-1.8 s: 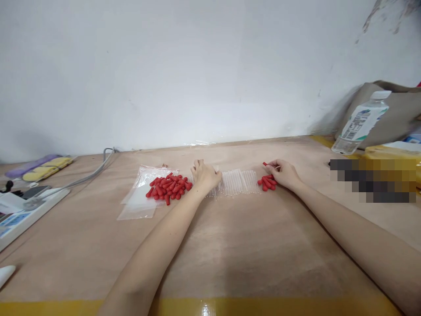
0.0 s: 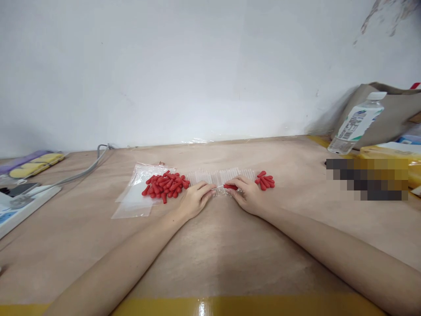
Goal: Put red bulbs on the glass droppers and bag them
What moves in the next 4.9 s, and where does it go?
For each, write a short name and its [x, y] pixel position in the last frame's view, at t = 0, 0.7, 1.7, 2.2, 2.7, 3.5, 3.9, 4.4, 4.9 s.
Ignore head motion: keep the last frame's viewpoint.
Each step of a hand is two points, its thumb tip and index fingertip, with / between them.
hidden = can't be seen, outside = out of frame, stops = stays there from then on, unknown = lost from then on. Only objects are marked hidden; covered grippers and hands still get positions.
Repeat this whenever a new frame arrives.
red rubber bulb: [230, 186] [229, 190] [233, 188] [232, 190] [231, 191] [281, 149] [268, 164] stops
clear glass dropper tube: [216, 188] [219, 190] [221, 189] [220, 190] [220, 192] [285, 167] [274, 176] hidden hidden
left hand: [214, 191]/[217, 188] [213, 193]/[222, 189] [214, 192]/[216, 189] [214, 194]/[218, 191] [214, 193]/[219, 191] [221, 199]/[220, 183] stops
right hand: [230, 189]/[224, 188] [230, 191]/[223, 191] [233, 191]/[229, 191] [231, 193]/[229, 194] [228, 194]/[227, 195] [276, 141]/[278, 144] [264, 162]/[266, 162] [261, 168]/[262, 171] [261, 171]/[260, 171]

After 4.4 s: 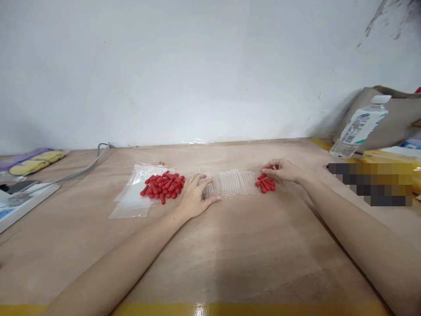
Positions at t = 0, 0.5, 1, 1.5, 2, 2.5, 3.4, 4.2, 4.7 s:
red rubber bulb: [262, 176] [262, 175] [266, 159] [267, 158] [268, 157] [233, 183] [231, 192] stops
clear glass dropper tube: hidden hidden hidden hidden [228, 170] [214, 188] [219, 193] stops
left hand: [219, 198]/[214, 182] [219, 197]/[214, 183] [242, 179]/[236, 178] [243, 179]/[235, 174] [223, 172]/[221, 174] [204, 192]/[208, 190] [203, 196]/[217, 193] [209, 196]/[214, 192] [212, 196]/[216, 195]
right hand: [261, 171]/[263, 173] [261, 173]/[260, 173] [267, 159]/[268, 163] [267, 158]/[270, 161] [268, 157]/[272, 159] [236, 185]/[231, 185] [230, 194]/[224, 195] stops

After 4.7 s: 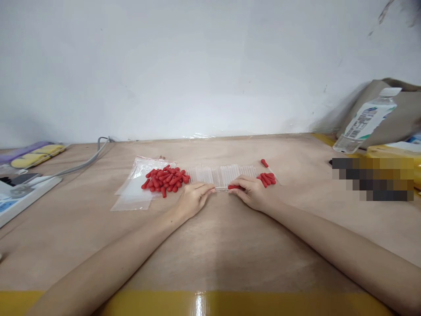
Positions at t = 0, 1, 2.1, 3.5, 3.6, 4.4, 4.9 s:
red rubber bulb: [233, 187] [232, 187] [233, 188] [269, 162] [269, 162] hidden hidden
clear glass dropper tube: [220, 188] [219, 189] [222, 189] [275, 173] [276, 174] hidden hidden
left hand: [213, 190]/[216, 189] [213, 191]/[216, 190] [216, 192]/[219, 190] [213, 190]/[217, 179] stops
right hand: [231, 189]/[228, 190] [232, 189]/[228, 189] [229, 192]/[227, 192] [266, 158]/[269, 159] [268, 157]/[270, 160] [261, 175]/[260, 179] [260, 174]/[265, 175]

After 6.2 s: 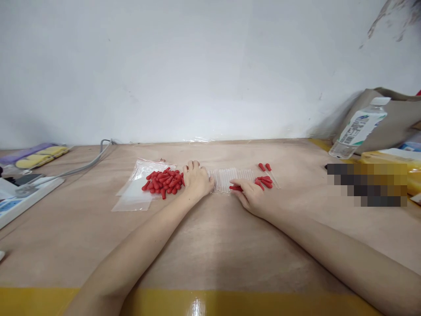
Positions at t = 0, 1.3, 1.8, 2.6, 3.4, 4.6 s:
red rubber bulb: [236, 188] [233, 187] [232, 190] [235, 188] [234, 191] [271, 157]
clear glass dropper tube: hidden [221, 188] [221, 191] [221, 188] [221, 192] [277, 173]
left hand: [212, 176]/[207, 176] [212, 191]/[219, 187] [211, 193]/[221, 190] [213, 192]/[216, 187] [216, 195]/[220, 191] [219, 195]/[223, 182]
right hand: [235, 191]/[228, 184] [234, 190]/[227, 188] [233, 191]/[228, 192] [235, 189]/[230, 189] [231, 193]/[229, 194] [269, 161]/[271, 158]

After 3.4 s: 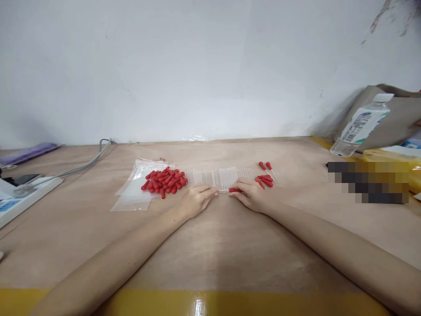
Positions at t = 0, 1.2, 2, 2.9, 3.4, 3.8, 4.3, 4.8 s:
red rubber bulb: [234, 190] [272, 156] hidden [269, 165] stops
clear glass dropper tube: [222, 190] [278, 171] hidden hidden [277, 177] stops
red rubber bulb: hidden [261, 178] [259, 177] [241, 169] [235, 184] [234, 185] [233, 187] [233, 191]
clear glass dropper tube: hidden hidden hidden hidden hidden [218, 181] [222, 187] [222, 191]
left hand: [217, 194]/[220, 190] [219, 194]/[223, 181] [218, 192]/[221, 183] [212, 181]/[208, 180] [217, 175]/[209, 177] [213, 183]/[212, 183] [213, 190]/[220, 187] [213, 192]/[222, 191]
right hand: [232, 192]/[230, 193] [270, 159]/[271, 156] [259, 178]/[261, 178] [244, 172]/[241, 165] [238, 186]/[233, 184] [235, 186]/[230, 184] [234, 188]/[227, 187] [233, 193]/[228, 194]

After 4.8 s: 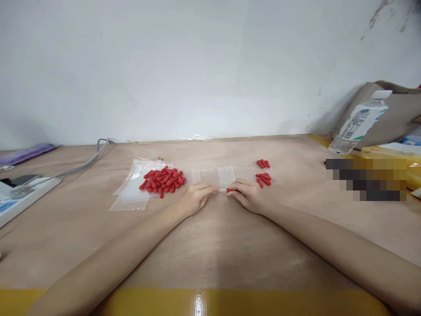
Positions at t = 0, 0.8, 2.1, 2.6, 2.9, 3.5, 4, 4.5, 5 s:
red rubber bulb: [231, 190] [234, 183] [272, 153] [269, 161] stops
clear glass dropper tube: [220, 190] [220, 186] [278, 171] [276, 174] stops
red rubber bulb: hidden hidden [261, 175] [261, 175] [260, 175] [261, 165] [240, 178] stops
left hand: [211, 191]/[220, 189] [209, 188]/[218, 184] [214, 187]/[216, 172] [214, 188]/[216, 175] [215, 188]/[217, 177] [211, 181]/[209, 177] [225, 173]/[216, 176] [223, 172]/[214, 172] [212, 177]/[214, 177]
right hand: [231, 192]/[226, 193] [233, 185]/[228, 186] [267, 155]/[270, 154] [266, 158]/[270, 159] [260, 173]/[266, 172] [257, 160]/[262, 165] [238, 180]/[239, 175] [237, 182]/[234, 177] [236, 182]/[231, 181]

